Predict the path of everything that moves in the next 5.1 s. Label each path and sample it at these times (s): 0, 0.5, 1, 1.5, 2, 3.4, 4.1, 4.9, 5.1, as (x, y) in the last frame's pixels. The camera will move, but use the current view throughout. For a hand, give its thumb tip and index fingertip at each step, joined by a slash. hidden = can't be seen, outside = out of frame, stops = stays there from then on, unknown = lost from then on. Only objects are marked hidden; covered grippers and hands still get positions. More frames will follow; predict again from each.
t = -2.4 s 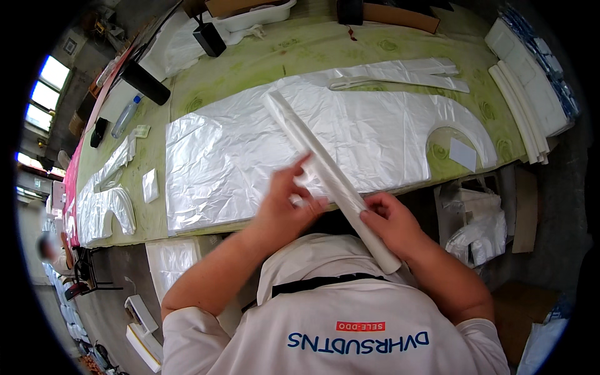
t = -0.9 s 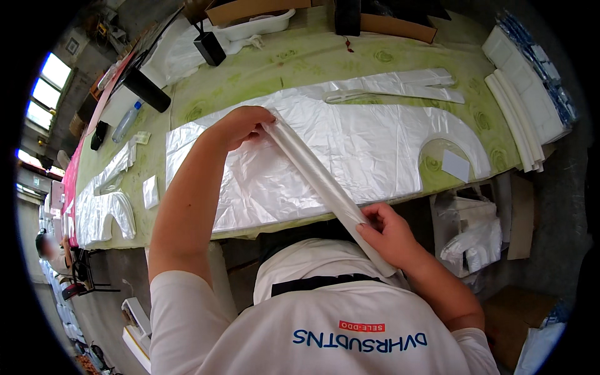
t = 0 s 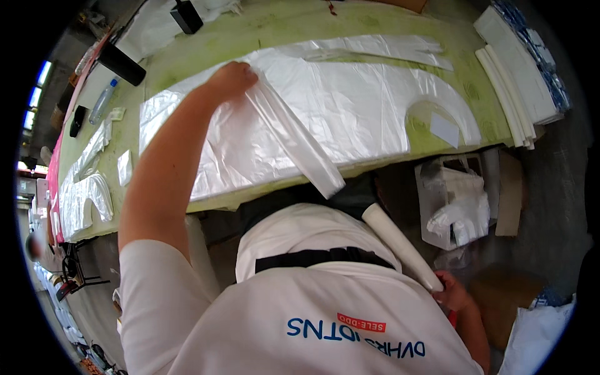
cream rolling tube: (403, 248) (391, 186) (346, 81) (362, 68) stops
thin white plastic apron: (296, 137) (304, 131) (301, 135) (298, 147) (301, 159) (302, 156) (306, 159) (300, 135) (305, 134)
left hand: (255, 78)/(248, 75) (295, 169)/(297, 118) (295, 189)/(318, 157) (294, 210)/(318, 183) (290, 185)/(296, 149) (302, 195)/(312, 149) (291, 171)/(293, 155) (308, 161)/(300, 124) (307, 176)/(303, 142)
right hand: (427, 297)/(430, 278) (423, 251)/(429, 221) (403, 116)/(403, 91) (332, 183)/(317, 166) (322, 172)/(311, 167) (323, 180)/(324, 153) (331, 158)/(327, 149) (322, 142)/(322, 121) (320, 146)/(310, 112)

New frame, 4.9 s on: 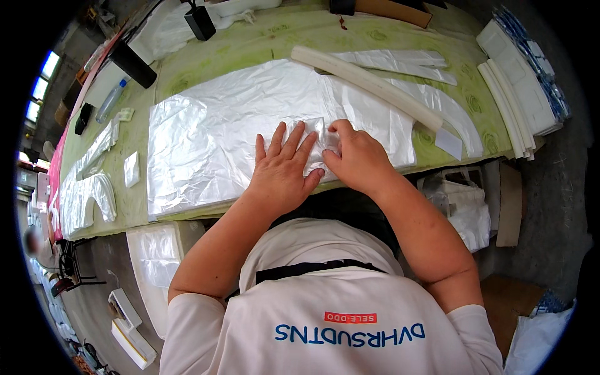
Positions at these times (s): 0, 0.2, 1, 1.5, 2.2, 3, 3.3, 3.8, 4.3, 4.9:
cream rolling tube: (371, 83) (371, 83) (371, 83) (371, 83) (371, 83) (327, 143) (314, 147) stops
thin white plastic apron: (311, 145) (317, 145) (300, 213) (167, 178) (132, 168) stops
thin white plastic apron: (298, 122) (298, 122) (298, 122) (298, 122) (298, 122) (298, 122) (298, 122) (306, 132) stops
left hand: (318, 172)/(311, 135) (317, 186)/(314, 153) (284, 216)/(279, 203) (163, 183)/(160, 165) (128, 167)/(127, 151) (327, 149)/(336, 122) (362, 151)/(371, 127) (379, 145)/(374, 140) (383, 139)/(377, 136) (376, 136)/(371, 130)
right hand: (331, 153)/(332, 133) (330, 157)/(320, 124) (309, 201)/(308, 188) (309, 206)/(304, 192) (380, 134)/(378, 114) (334, 197)/(346, 159) (357, 206)/(359, 190) (373, 212)/(374, 202) (405, 145)/(415, 128) (393, 176)/(393, 164)

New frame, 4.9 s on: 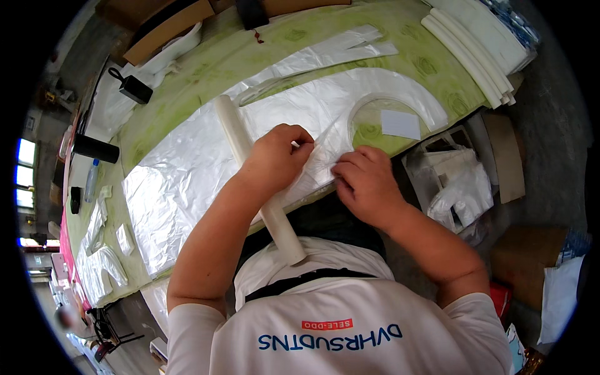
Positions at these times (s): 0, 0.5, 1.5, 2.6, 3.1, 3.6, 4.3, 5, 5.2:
cream rolling tube: (258, 180) (258, 180) (258, 180) (242, 191) (226, 197) (226, 198) (212, 203) (191, 215) (178, 222)
thin white plastic apron: (262, 152) (262, 141) (265, 155) (255, 152) (236, 162) (237, 161) (232, 161) (217, 175) (201, 183)
left hand: (310, 149)/(306, 143) (312, 141)/(304, 130) (168, 194)/(153, 177) (240, 177)/(236, 159) (231, 197)/(224, 169) (228, 198)/(223, 170) (195, 206)/(178, 198) (220, 242)/(213, 215) (180, 249)/(177, 228)
right hand: (340, 185)/(334, 174) (337, 108)/(331, 80) (378, 88)/(383, 75) (273, 208)/(260, 195) (238, 126)/(246, 103) (445, 55)/(466, 47) (223, 232)/(193, 206) (244, 268)/(229, 269) (252, 265)/(239, 264)

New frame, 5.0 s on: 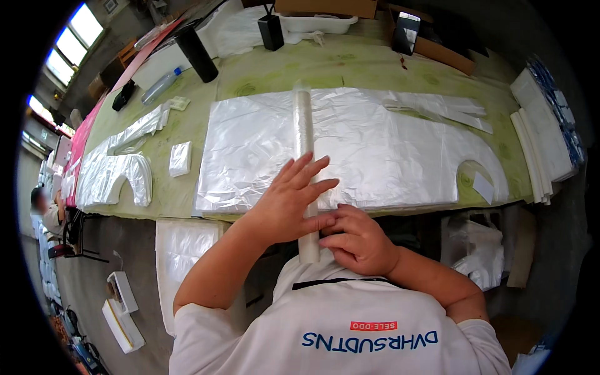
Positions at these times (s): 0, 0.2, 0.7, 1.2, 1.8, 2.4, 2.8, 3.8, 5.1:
cream rolling tube: (306, 173) (278, 173) (237, 170) (196, 177) (301, 198) (315, 209) (328, 188) (379, 208) (384, 211)
thin white plastic apron: (304, 155) (279, 154) (239, 152) (200, 156) (304, 168) (317, 186) (326, 168) (371, 191) (365, 182)
left hand: (319, 214)/(333, 184) (260, 201)/(271, 179) (253, 193)/(238, 157) (219, 190)/(194, 164) (301, 206)/(288, 173) (331, 251)/(304, 204) (352, 229)/(316, 194) (325, 139)/(316, 132) (319, 118)/(315, 119)
right hand: (337, 248)/(327, 242) (344, 247)/(336, 242) (353, 247)/(345, 242) (361, 245)/(354, 241) (354, 238)/(347, 224) (324, 221)/(316, 230) (347, 211)/(335, 215) (409, 249)/(404, 238) (416, 285)/(418, 260)

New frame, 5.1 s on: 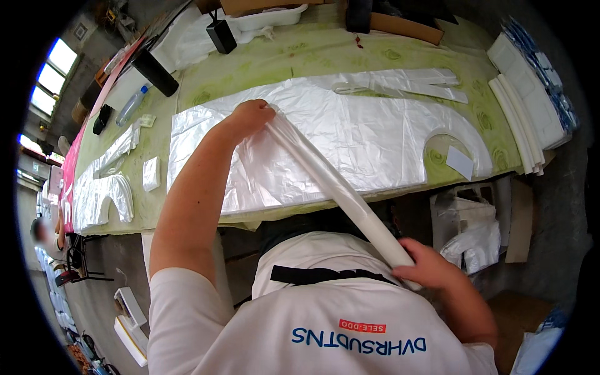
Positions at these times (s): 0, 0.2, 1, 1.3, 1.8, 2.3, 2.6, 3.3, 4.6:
cream rolling tube: (349, 199) (379, 234) (339, 165) (352, 104) (359, 112) stops
thin white plastic apron: (323, 172) (319, 167) (309, 184) (303, 176) (300, 177) (301, 154) (300, 159) (314, 182) (317, 163)
left hand: (272, 114)/(271, 114) (273, 112)/(268, 111) (307, 221)/(326, 198) (306, 213)/(329, 195) (316, 222)/(325, 188) (296, 186)/(281, 145) (317, 192)/(308, 146) (309, 216)/(323, 172) (324, 180)/(316, 149)
right hand: (391, 274)/(393, 247) (424, 309)/(424, 287) (409, 191)/(402, 160) (402, 136)/(399, 110) (337, 203)/(325, 185) (321, 166)/(328, 168) (319, 166)/(327, 166) (340, 182)/(331, 169) (334, 165)/(341, 164)

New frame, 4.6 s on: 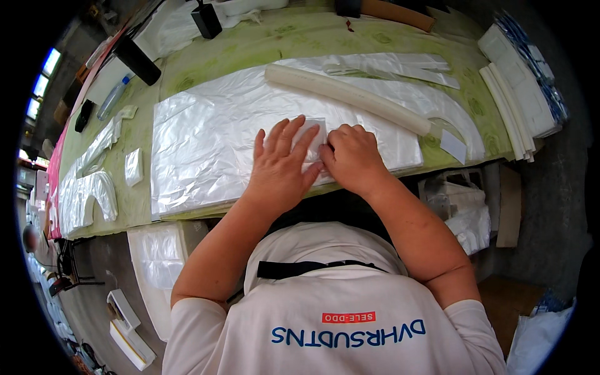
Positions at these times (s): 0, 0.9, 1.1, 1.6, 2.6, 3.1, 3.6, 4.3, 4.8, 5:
cream rolling tube: (352, 95) (352, 95) (352, 95) (352, 95) (352, 95) (400, 115) (343, 142) (348, 135) stops
thin white plastic apron: (311, 145) (320, 218) (318, 219) (317, 211) (133, 168) stops
thin white plastic apron: (302, 122) (302, 122) (302, 122) (302, 122) (302, 122) (302, 122) (302, 122) (331, 129) (329, 129) (337, 126)
left hand: (317, 165)/(308, 132) (309, 197)/(317, 196) (309, 201)/(310, 198) (307, 219)/(309, 210) (124, 166)/(125, 157) (291, 180)/(303, 170) (337, 149)/(340, 117) (388, 141)/(380, 139) (381, 142)/(376, 138) (378, 135)/(372, 133)
right hand: (327, 149)/(333, 148) (335, 208)/(335, 178) (322, 211)/(326, 190) (330, 196)/(335, 173) (379, 154)/(380, 141) (423, 170)/(430, 148) (344, 205)/(352, 164) (390, 213)/(391, 203) (399, 198)/(402, 189) (398, 185)/(400, 173)

